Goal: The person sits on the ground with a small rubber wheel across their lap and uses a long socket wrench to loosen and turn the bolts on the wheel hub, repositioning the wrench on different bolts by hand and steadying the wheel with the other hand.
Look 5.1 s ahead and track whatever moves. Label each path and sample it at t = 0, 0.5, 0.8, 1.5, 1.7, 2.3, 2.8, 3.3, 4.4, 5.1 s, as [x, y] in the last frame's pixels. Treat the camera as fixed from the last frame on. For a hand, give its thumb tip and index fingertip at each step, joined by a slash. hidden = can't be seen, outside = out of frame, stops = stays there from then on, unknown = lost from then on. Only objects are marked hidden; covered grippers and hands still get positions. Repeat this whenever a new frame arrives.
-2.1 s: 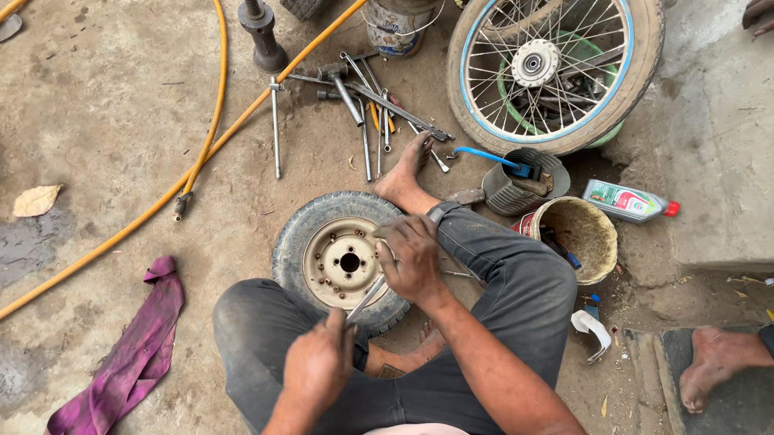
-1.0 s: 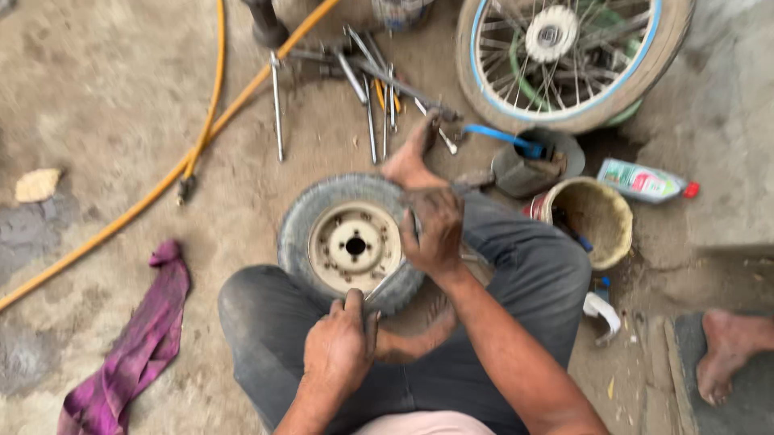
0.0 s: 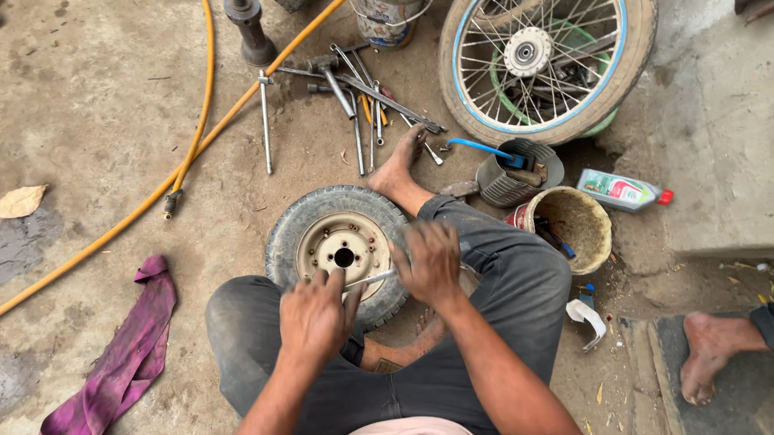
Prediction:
long T-handle socket wrench: [369, 280] [371, 278] [363, 298] [384, 290] [381, 287] [375, 281] [372, 271] [353, 296] [371, 275] [368, 280]
left hand: [358, 287]/[337, 285] [385, 327]/[364, 313] [375, 241]/[366, 223] [391, 383]/[372, 368] [392, 376]/[377, 355] [347, 291]/[333, 287] [362, 347]/[347, 309] [351, 252]/[344, 242] [369, 231]/[359, 217] [331, 337]/[324, 313]
right hand: [390, 247]/[399, 234] [358, 285]/[362, 218] [354, 316]/[370, 250] [392, 249]/[415, 203] [374, 297]/[392, 236] [366, 260]/[380, 250] [360, 284]/[402, 227] [371, 327]/[364, 294] [364, 301]/[372, 262] [390, 238]/[425, 193]

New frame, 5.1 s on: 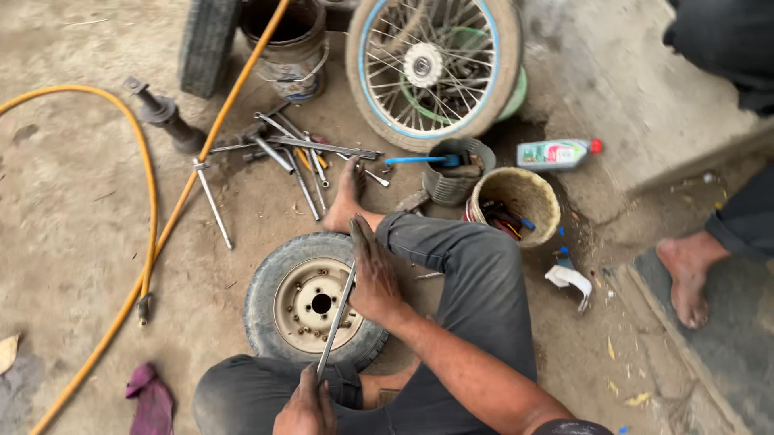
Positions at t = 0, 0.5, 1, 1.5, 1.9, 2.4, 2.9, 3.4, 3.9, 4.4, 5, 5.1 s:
long T-handle socket wrench: [337, 319] [316, 328] [314, 322] [341, 320] [347, 320] [336, 339] [335, 310] [307, 345] [341, 322] [323, 317] [343, 305] [341, 296]
left hand: [324, 386]/[311, 365] [316, 350]/[311, 346] [300, 313]/[286, 302] [315, 386]/[311, 382] [346, 393]/[319, 362] [313, 322]/[296, 317] [309, 368]/[300, 359] [311, 344]/[298, 331] [348, 383]/[333, 362] [322, 311]/[312, 289] [338, 364]/[325, 338] [336, 366]/[325, 345]
right hand: [343, 273]/[357, 222] [323, 344]/[302, 282] [346, 354]/[324, 320] [364, 297]/[389, 252] [370, 348]/[340, 308] [409, 353]/[378, 335] [358, 319]/[378, 283] [338, 346]/[327, 336] [319, 274]/[341, 227] [338, 342]/[326, 310] [333, 221]/[348, 204] [333, 264]/[365, 226]

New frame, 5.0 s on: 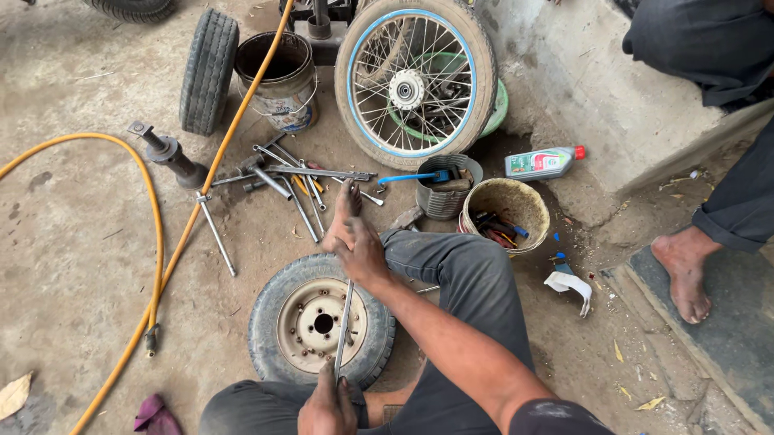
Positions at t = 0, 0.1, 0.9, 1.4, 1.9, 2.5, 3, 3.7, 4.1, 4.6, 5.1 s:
long T-handle socket wrench: [343, 324] [341, 315] hidden hidden [318, 333] [326, 318] [352, 338] [331, 327] [329, 338] [358, 349] [341, 374]
left hand: [342, 384]/[328, 358] [340, 386]/[328, 365] [312, 316]/[290, 291] [372, 367]/[361, 342] [338, 330]/[344, 329] [341, 328]/[348, 320] [355, 345]/[356, 328] [348, 343]/[352, 338] [354, 334]/[358, 328] [361, 362]/[357, 331] [332, 347]/[326, 338]
right hand: [329, 242]/[342, 225] [331, 283]/[361, 245] [358, 360]/[349, 349] [281, 315]/[289, 296] [375, 337]/[396, 326] [363, 307]/[371, 294] [329, 358]/[341, 320] [331, 383]/[343, 353] [394, 311]/[415, 319] [328, 359]/[332, 328] [367, 366]/[349, 359]

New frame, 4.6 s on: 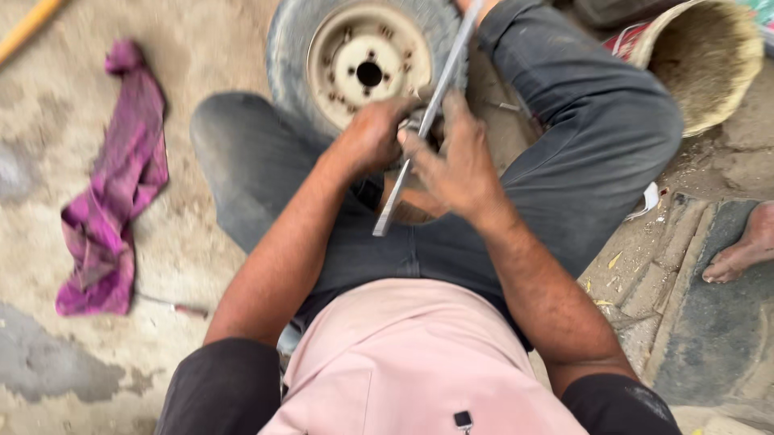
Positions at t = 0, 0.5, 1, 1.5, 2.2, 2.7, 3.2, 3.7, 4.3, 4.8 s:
long T-handle socket wrench: [423, 127] [401, 149] [480, 119] [432, 96] [470, 75] [455, 53] [438, 55] [435, 92] [437, 67] [441, 87]
left hand: [406, 138]/[421, 100] [370, 98]/[368, 83] [382, 112]/[393, 104] [390, 109]/[399, 110] [379, 123]/[380, 119] [343, 33]/[339, 32] outside outside outside [394, 133]/[371, 124]
right hand: [400, 124]/[420, 82] [440, 160]/[422, 137] [507, 136]/[512, 119] [454, 122]/[459, 110] [462, 72]/[487, 70] [455, 61]/[481, 49] [439, 108]/[470, 89] [425, 173]/[454, 133] [416, 133]/[430, 138] [468, 86]/[506, 19]

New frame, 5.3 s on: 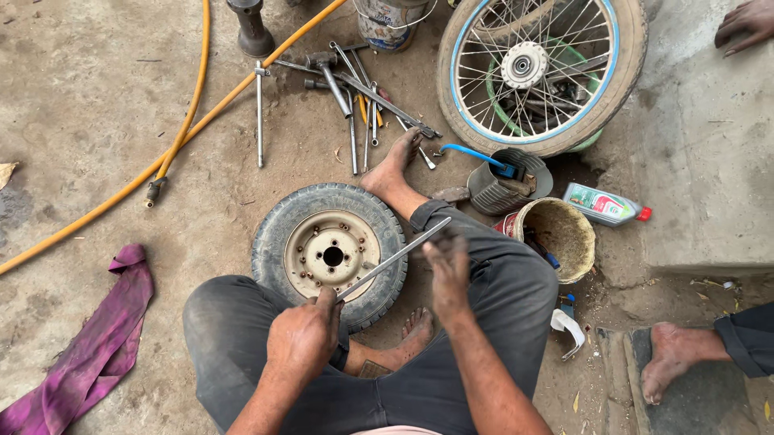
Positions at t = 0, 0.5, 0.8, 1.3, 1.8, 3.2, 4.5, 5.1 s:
long T-handle socket wrench: [389, 262] [404, 255] [386, 261] [386, 251] [380, 240] [392, 264] [382, 248] [381, 260]
left hand: [339, 305]/[325, 301] [377, 252]/[368, 240] [394, 209]/[382, 206] [359, 297]/[343, 283] [377, 307]/[349, 293] [377, 308]/[358, 298] [367, 309]/[335, 272] [392, 212]/[377, 205]
right hand: [421, 243]/[437, 222] [369, 240]/[366, 228] [393, 301]/[400, 263] [417, 201]/[420, 169] [365, 242]/[405, 195] [401, 227]/[456, 198] [415, 195]/[435, 190] [380, 288]/[384, 256]

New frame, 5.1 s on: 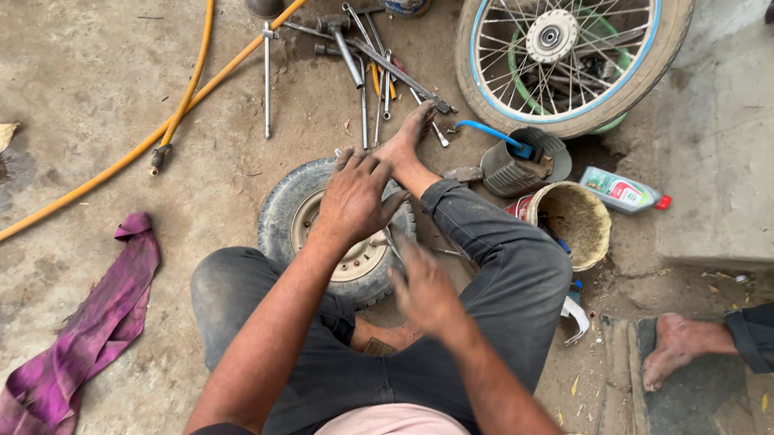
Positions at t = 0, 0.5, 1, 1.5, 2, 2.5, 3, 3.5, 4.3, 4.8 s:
long T-handle socket wrench: [392, 239] [409, 230] [394, 217] [398, 233] [391, 221] [388, 229] [397, 233] [398, 225] [403, 225] [382, 233]
left hand: [406, 191]/[391, 183] [388, 236]/[361, 224] [392, 296]/[377, 268] [395, 185]/[386, 180] [380, 292]/[349, 256] [423, 226]/[407, 213] [377, 243]/[353, 238] [398, 300]/[382, 271] [362, 256]/[345, 263] [388, 268]/[382, 244]
right hand: [389, 268]/[395, 235] [479, 185]/[477, 177] [380, 229]/[389, 177] [396, 279]/[418, 238] [434, 143]/[445, 138] [382, 246]/[376, 225] [429, 183]/[439, 185] [382, 239]/[393, 183] [457, 163]/[460, 157] [379, 252]/[361, 211]

